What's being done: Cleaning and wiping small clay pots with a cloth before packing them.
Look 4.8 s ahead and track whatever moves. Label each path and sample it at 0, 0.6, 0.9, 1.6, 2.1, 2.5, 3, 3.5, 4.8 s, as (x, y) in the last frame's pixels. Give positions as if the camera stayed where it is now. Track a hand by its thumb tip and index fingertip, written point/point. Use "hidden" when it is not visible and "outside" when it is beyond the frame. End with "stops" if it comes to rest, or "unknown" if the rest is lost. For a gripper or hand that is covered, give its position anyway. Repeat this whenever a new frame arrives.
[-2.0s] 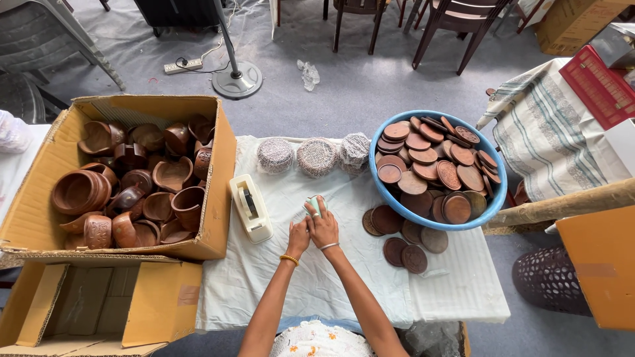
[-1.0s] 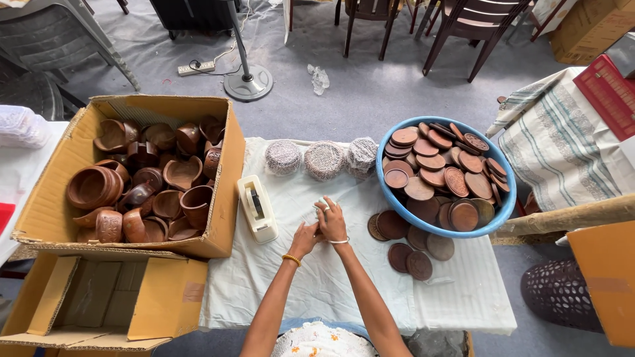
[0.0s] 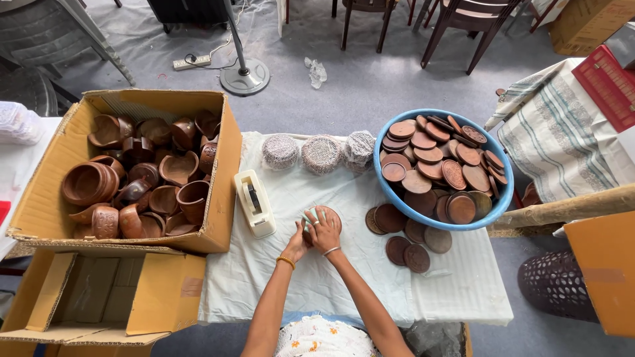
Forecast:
light green cloth: (307, 222) (326, 214) (322, 213) (309, 232) (308, 231) (313, 206) (332, 222) (303, 213) (305, 226)
left hand: (297, 219)/(307, 217) (320, 239)/(315, 232) (320, 238)/(316, 230) (319, 242)/(318, 230) (321, 244)/(314, 226) (323, 241)/(312, 226) (323, 246)/(312, 228) (323, 245)/(312, 225) (321, 242)/(303, 221)
right hand: (308, 226)/(306, 211) (326, 216)/(326, 203) (323, 215)/(321, 203) (311, 236)/(300, 229) (309, 240)/(296, 228) (310, 210)/(309, 200) (327, 228)/(334, 212) (297, 221)/(293, 209) (311, 228)/(306, 213)

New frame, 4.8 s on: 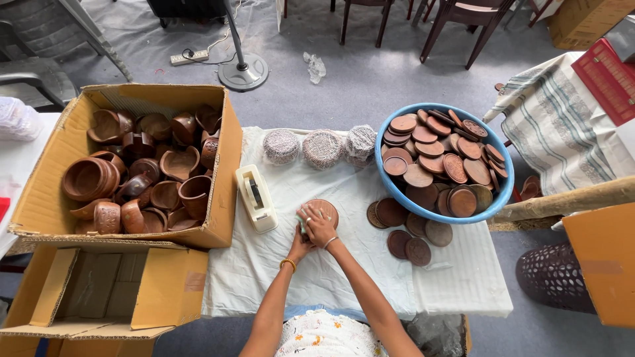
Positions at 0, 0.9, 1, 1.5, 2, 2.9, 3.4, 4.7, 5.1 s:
light green cloth: (303, 222) (316, 208) (306, 213) (305, 220) (314, 207) (302, 215) (326, 202) (313, 216) (318, 209)
left hand: (319, 239)/(301, 218) (322, 239)/(309, 221) (321, 239)/(308, 219) (321, 240)/(309, 221) (321, 239)/(310, 222) (318, 238)/(306, 221) (310, 227)/(309, 226) (302, 223)/(314, 225) (315, 228)/(319, 230)
right hand: (309, 224)/(304, 209) (315, 209)/(318, 192) (312, 214)/(313, 196) (310, 225)/(301, 209) (310, 211)/(310, 194) (303, 224)/(301, 206) (323, 206)/(331, 196) (314, 225)/(311, 207) (316, 216)/(324, 200)

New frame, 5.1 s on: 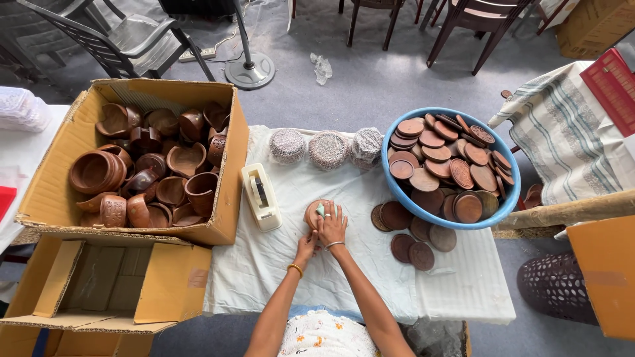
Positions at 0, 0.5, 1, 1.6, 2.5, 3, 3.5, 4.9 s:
light green cloth: (321, 210) (321, 216) (326, 220) (333, 215) (325, 209) (343, 203) (335, 207) (312, 207)
left hand: (317, 229)/(322, 231) (313, 222)/(325, 228) (321, 224)/(332, 223) (307, 218)/(325, 223) (311, 217)/(325, 215) (316, 216)/(328, 215) (310, 210)/(323, 214) (306, 212)/(308, 213)
right hand: (319, 216)/(328, 201) (324, 218)/(325, 210) (326, 219)/(341, 208) (340, 210)/(339, 207) (325, 208)/(332, 201) (338, 200)/(338, 202) (328, 206)/(330, 204) (314, 199)/(315, 192)

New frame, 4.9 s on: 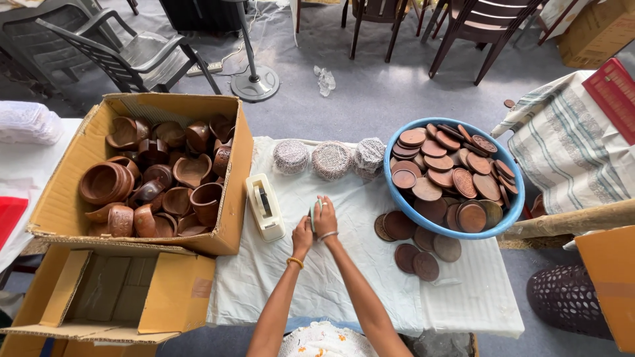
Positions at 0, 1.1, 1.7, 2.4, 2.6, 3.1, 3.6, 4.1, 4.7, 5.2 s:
small brown clay pot: (313, 219) (325, 214) (313, 218) (322, 222) (321, 225) (322, 237) (330, 233) (332, 218) (331, 213) (334, 218)
light green cloth: (316, 211) (330, 206) (316, 208) (327, 229) (323, 227) (325, 232) (341, 243) (334, 249) (339, 252) (348, 255)
left hand: (309, 217)/(312, 218) (325, 212)/(326, 214) (307, 217)/(312, 217) (313, 220)/(316, 222) (307, 219)/(315, 217) (305, 226)/(314, 228) (319, 224)/(321, 229) (333, 234)/(330, 234) (338, 233)/(333, 230) (341, 241)/(335, 235)
right hand: (317, 204)/(318, 197) (332, 206)/(335, 197) (320, 203)/(317, 196) (339, 215)/(322, 211) (330, 220)/(335, 215) (329, 217)/(330, 213) (343, 237)/(344, 240) (333, 254)/(337, 242) (337, 256)/(340, 246) (347, 259)/(348, 250)

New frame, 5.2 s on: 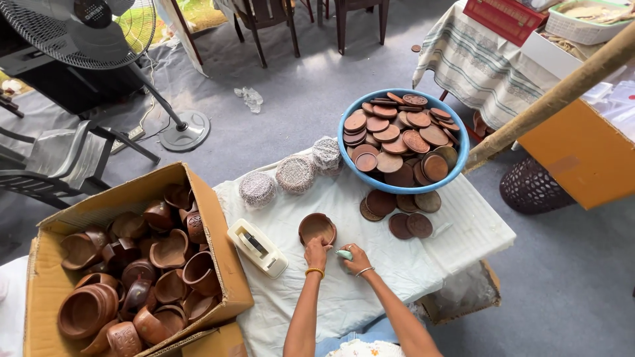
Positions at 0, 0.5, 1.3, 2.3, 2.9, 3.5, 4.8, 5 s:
small brown clay pot: (316, 230) (318, 224) (303, 219) stops
light green cloth: (344, 254) (380, 208) (358, 233) (325, 241) (327, 240) (325, 242) (321, 249) (322, 259)
dark brown clay disc: (381, 202) (381, 197) (342, 230) (344, 243) (333, 248) (329, 252) (326, 253) (329, 248)
left hand: (332, 245)/(324, 242) (331, 241)/(324, 238) (326, 234)/(324, 224) (332, 244)/(331, 235) (318, 249)/(322, 241) (325, 252)/(322, 245) (331, 263)/(312, 247) (332, 264)/(312, 246)
right hand: (345, 258)/(342, 249) (373, 215)/(381, 190) (348, 220)/(352, 227) (336, 255)/(329, 240) (336, 251)/(327, 241) (330, 246)/(326, 238) (329, 250)/(319, 235) (328, 267)/(313, 256)

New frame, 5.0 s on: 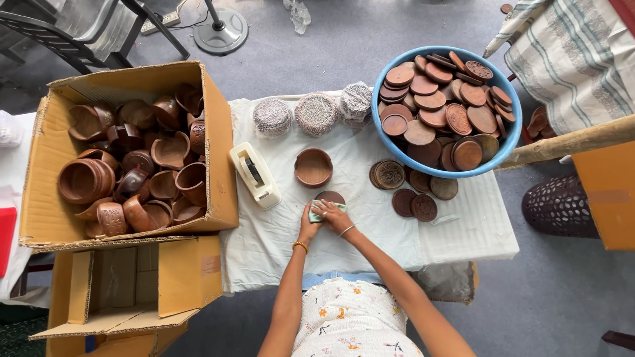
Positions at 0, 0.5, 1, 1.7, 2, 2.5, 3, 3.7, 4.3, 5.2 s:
light green cloth: (319, 212) (323, 212) (325, 214) (329, 204) (321, 206) (327, 213) (322, 217) (329, 202) stops
left hand: (327, 220)/(314, 196) (327, 220)/(314, 197) (327, 219)/(315, 196) (309, 200)/(313, 194) (307, 197)/(312, 192) (313, 195)/(315, 189) (307, 194)/(314, 188) (306, 199)/(314, 196) stops
right hand: (323, 221)/(311, 206) (329, 219)/(316, 204) (335, 219)/(318, 203) (331, 212)/(319, 195) (324, 212)/(316, 195) (327, 215)/(321, 199) (320, 221)/(313, 203) (333, 205)/(322, 192) (330, 204)/(327, 186) (327, 209)/(323, 192)

